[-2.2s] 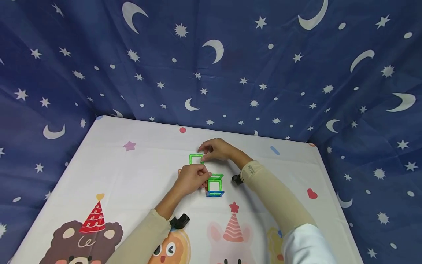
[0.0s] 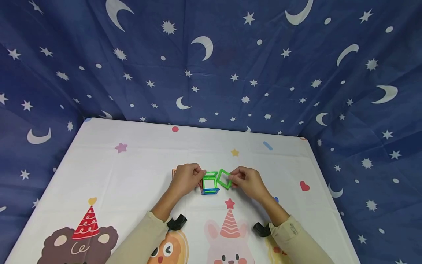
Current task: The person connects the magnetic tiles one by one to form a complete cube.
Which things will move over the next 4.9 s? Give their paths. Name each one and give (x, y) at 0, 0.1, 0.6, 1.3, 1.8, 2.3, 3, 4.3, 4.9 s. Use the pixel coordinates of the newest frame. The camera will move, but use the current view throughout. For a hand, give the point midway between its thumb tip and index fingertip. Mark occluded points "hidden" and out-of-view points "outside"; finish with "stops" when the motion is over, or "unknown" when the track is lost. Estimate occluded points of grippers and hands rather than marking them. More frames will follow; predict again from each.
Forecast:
right hand: (228, 177) (227, 181) (221, 185) (218, 185) stops

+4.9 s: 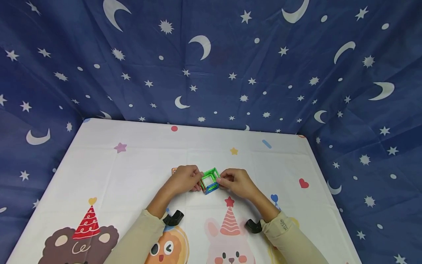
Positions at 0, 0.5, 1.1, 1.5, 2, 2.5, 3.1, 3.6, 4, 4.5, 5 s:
multicolored magnetic tile cube assembly: (210, 181) (210, 181) (208, 181) (201, 183) (189, 184) (187, 184) (187, 185) (187, 185) (188, 184) (196, 180) (198, 181)
green square magnetic tile: (217, 177) (217, 177) (215, 177) (206, 177) (195, 179) (194, 179) (193, 179) (194, 179) (196, 179) (203, 176) hidden
orange square magnetic tile: (177, 172) (177, 172) (177, 172) (177, 172) (177, 172) (177, 172) (174, 170) (182, 166) (203, 163) (217, 162) (206, 173)
left hand: (201, 178) (201, 177) (198, 179) (190, 183) (178, 184) (175, 185) (175, 185) (175, 185) (177, 183) (184, 177) (187, 176)
right hand: (216, 181) (217, 181) (215, 179) (208, 180) (196, 182) (189, 166) (179, 168) (191, 164) (211, 163) (223, 166) (215, 175)

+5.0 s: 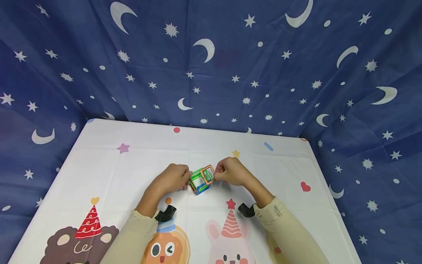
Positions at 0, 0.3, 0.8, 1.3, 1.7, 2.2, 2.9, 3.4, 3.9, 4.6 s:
orange square magnetic tile: (208, 175) (204, 175) (200, 176) stops
left hand: (189, 177) (189, 177) (189, 177) (189, 183) (190, 183) (193, 185) (194, 186) (197, 186) (196, 177) (194, 175)
right hand: (217, 177) (213, 178) (209, 177) (210, 176) (210, 176) (204, 178) (201, 180) stops

